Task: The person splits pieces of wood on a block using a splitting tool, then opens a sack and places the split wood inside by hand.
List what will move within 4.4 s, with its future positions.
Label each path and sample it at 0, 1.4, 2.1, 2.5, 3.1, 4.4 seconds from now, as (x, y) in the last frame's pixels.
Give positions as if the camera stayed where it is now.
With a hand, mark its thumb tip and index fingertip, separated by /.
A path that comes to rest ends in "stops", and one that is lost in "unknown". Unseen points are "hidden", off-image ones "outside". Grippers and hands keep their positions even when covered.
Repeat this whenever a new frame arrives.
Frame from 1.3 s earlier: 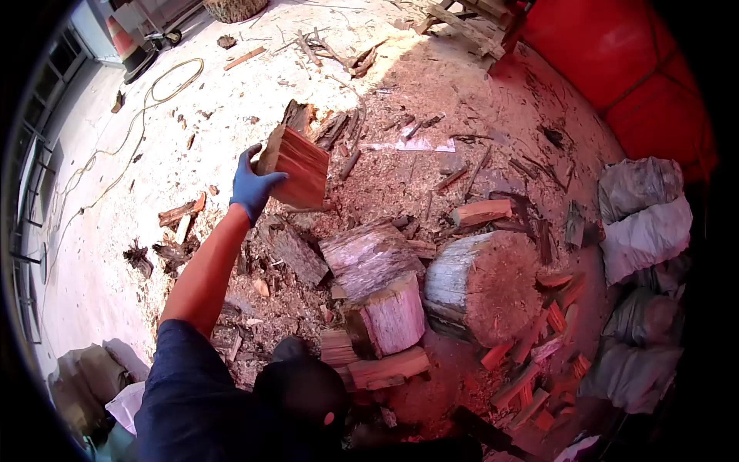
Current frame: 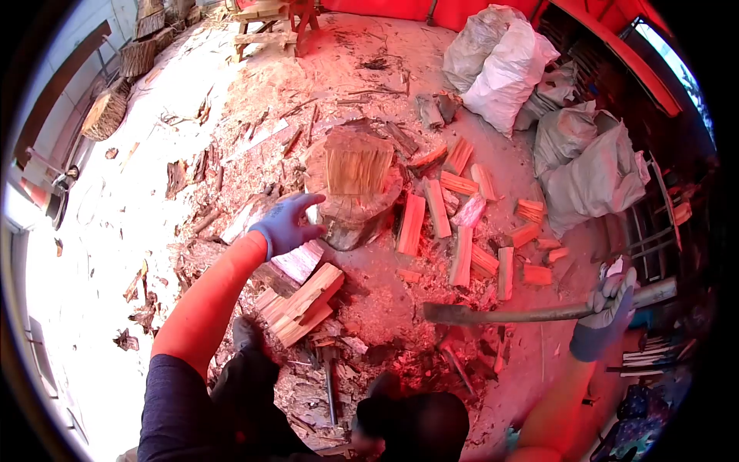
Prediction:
long-handled splitting tool: (543, 312) (403, 416) hidden (362, 294) (374, 292) (403, 272)
reddish wood chunk: (356, 165) (356, 165) (356, 165) (356, 165) (356, 165) (337, 160)
left hand: (322, 252)/(324, 219) outside (440, 401)/(436, 380) (374, 405)/(367, 407) (380, 406)/(370, 396) (340, 157)/(334, 129)
right hand: (630, 288)/(629, 275) (371, 398)/(370, 392) unknown

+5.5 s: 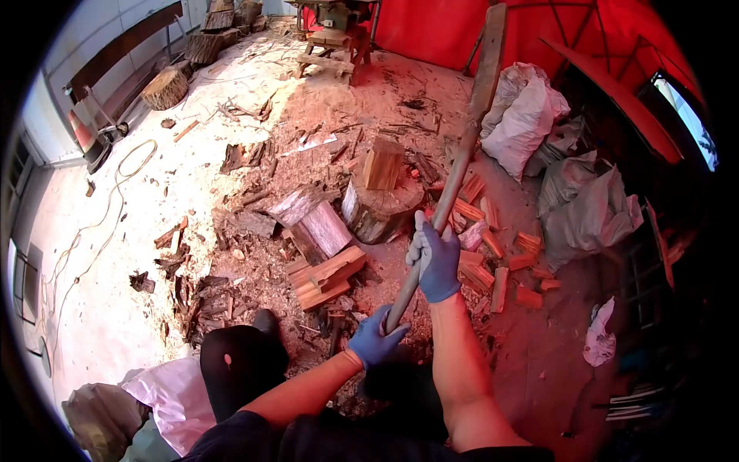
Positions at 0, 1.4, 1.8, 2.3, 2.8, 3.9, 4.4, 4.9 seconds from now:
long-handled splitting tool: (455, 179) (402, 256) (462, 293) (483, 259) (500, 256) (494, 255) (451, 267) (443, 270)
narrow wood wedge: (337, 268) (337, 268) (337, 268) (339, 265) (365, 213) (395, 169) (388, 165) (388, 165)
left hand: (408, 325)/(401, 312) (395, 359)/(392, 347) (352, 317)/(348, 293) (328, 289)/(311, 263) (362, 210)/(361, 180) (397, 157)/(396, 137) (470, 223)/(475, 242) (362, 375)/(363, 340)
right hand: (421, 220)/(423, 225) (392, 255)/(396, 267) (456, 272)/(461, 280) (508, 254)/(488, 252) (507, 242)/(490, 237) (497, 241)/(490, 239) (462, 243)/(461, 251) (397, 285)/(398, 290)

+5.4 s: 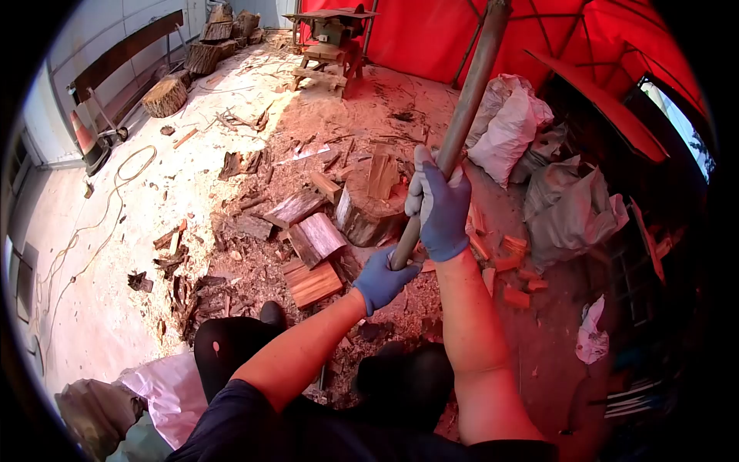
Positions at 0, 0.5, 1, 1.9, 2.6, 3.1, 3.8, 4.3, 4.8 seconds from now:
long-handled splitting tool: (468, 104) (373, 240) (389, 234) (415, 254) (428, 248) (430, 251) (427, 245) (408, 253) (466, 198)
wide striped wood slab: (312, 282) (312, 282) (312, 282) (312, 282) (327, 280) (392, 159) (388, 178) (380, 175) (380, 175)
left hand: (420, 268)/(416, 261) (374, 332)/(371, 335) (396, 314)/(394, 301) (306, 290)/(294, 299) (322, 270)/(312, 273) (385, 158)/(380, 144) (388, 174)/(390, 152) (411, 300)/(407, 292) (423, 331)/(422, 310)
right hand: (420, 155)/(423, 166) (356, 268)/(362, 271) (384, 238)/(385, 243) (413, 260)/(423, 264) (421, 237)/(429, 242) (423, 240)/(431, 246) (418, 243)/(424, 251) (387, 257)/(392, 264) (434, 236)/(436, 239)

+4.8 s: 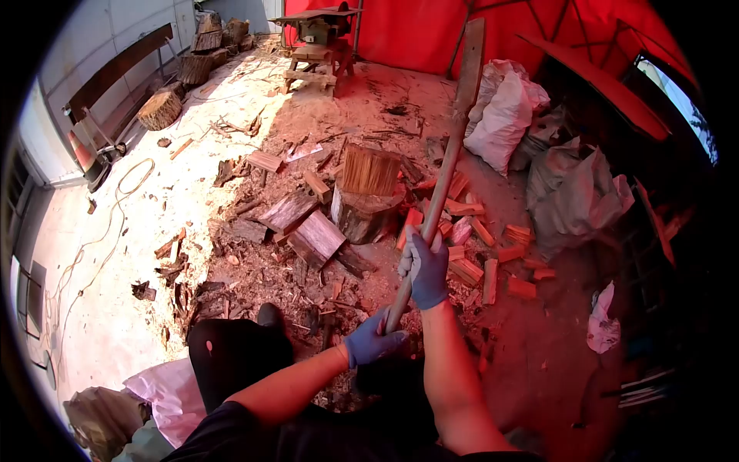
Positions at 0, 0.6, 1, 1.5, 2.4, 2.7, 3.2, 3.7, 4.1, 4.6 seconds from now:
long-handled splitting tool: (443, 185) (380, 221) (382, 217) (393, 188) (382, 243) (388, 236) (398, 227) (395, 210) (392, 224) (404, 234)
wide striped wood slab: (371, 170) (371, 170) (371, 170) (376, 129) (364, 172) (367, 176) (359, 175) (362, 174) (365, 173) (348, 170)
left hand: (407, 329)/(407, 307) (382, 328)/(379, 331) (387, 322)/(382, 323) (390, 317)/(386, 316) (364, 210)/(351, 188) (358, 168)/(361, 144) (348, 173)/(347, 156) (351, 170)/(350, 156) (357, 162)/(356, 154) (336, 170)/(334, 154)
right hand: (409, 227)/(413, 231) (363, 265)/(370, 265) (365, 249)/(369, 256) (371, 240)/(373, 247) (368, 269)/(378, 273) (374, 272)/(382, 275) (393, 271)/(398, 278) (387, 258)/(392, 262) (383, 270)/(388, 271) (386, 257)/(391, 263)

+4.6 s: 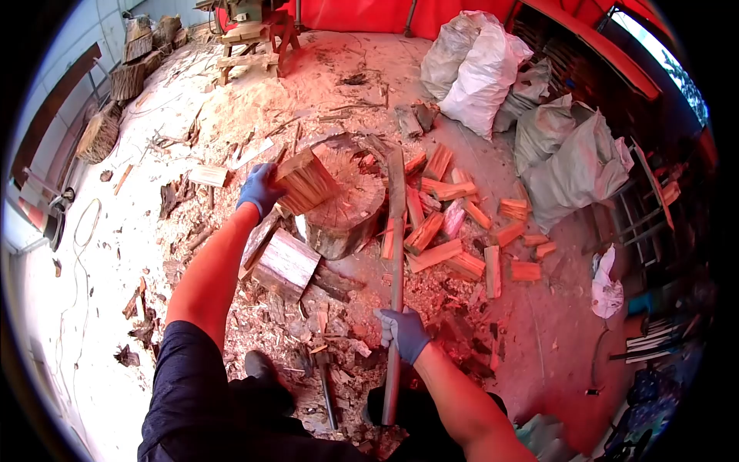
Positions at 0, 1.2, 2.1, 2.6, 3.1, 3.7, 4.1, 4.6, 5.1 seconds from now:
long-handled splitting tool: (397, 271) (382, 233) (354, 245) (351, 276) (358, 271) (399, 249) (356, 289) (393, 286) (375, 258)
wide striped wood slab: (305, 181) (394, 170) stops
left hand: (287, 190)/(281, 167) (365, 337)/(372, 328) (383, 380)/(380, 383) (372, 392)/(364, 392) (379, 386)/(366, 382) (388, 387)/(374, 374) (390, 393)/(374, 384) (310, 336)/(302, 310) (271, 264)/(258, 271)
right hand: (379, 309)/(387, 315) (371, 308)/(378, 310) (345, 309)/(355, 304) (339, 331)/(346, 334) (346, 330)/(350, 337) (365, 294)/(370, 308) (334, 312)/(343, 324) (390, 291)/(384, 300) (386, 301)/(380, 309)

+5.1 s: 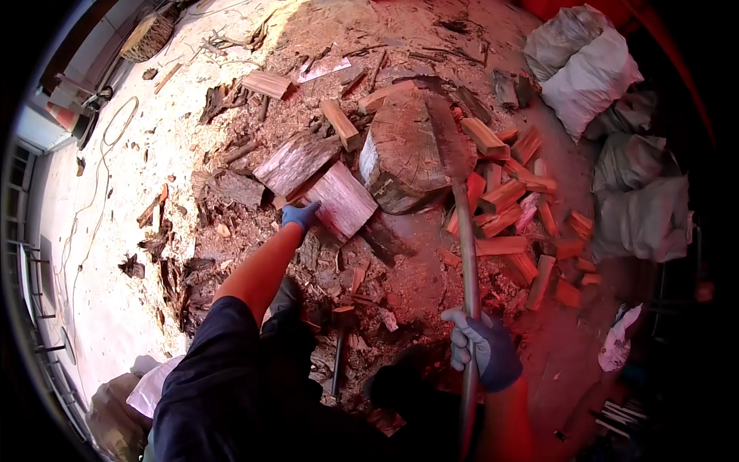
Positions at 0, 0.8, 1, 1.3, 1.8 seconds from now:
long-handled splitting tool: (468, 254) (529, 272) (552, 268) (556, 273) (557, 296)
log chunk with pale bark: (339, 201) (473, 92) (476, 128) (487, 132) (539, 188)
left hand: (319, 201)/(300, 203) (413, 96)/(396, 62) (430, 122)/(424, 92) (440, 130)/(433, 87) (460, 436)/(457, 422)
right hand: (464, 315)/(450, 318) (516, 301)/(503, 291) (538, 294)/(529, 287) (545, 288)/(539, 282) (505, 339)/(510, 328)

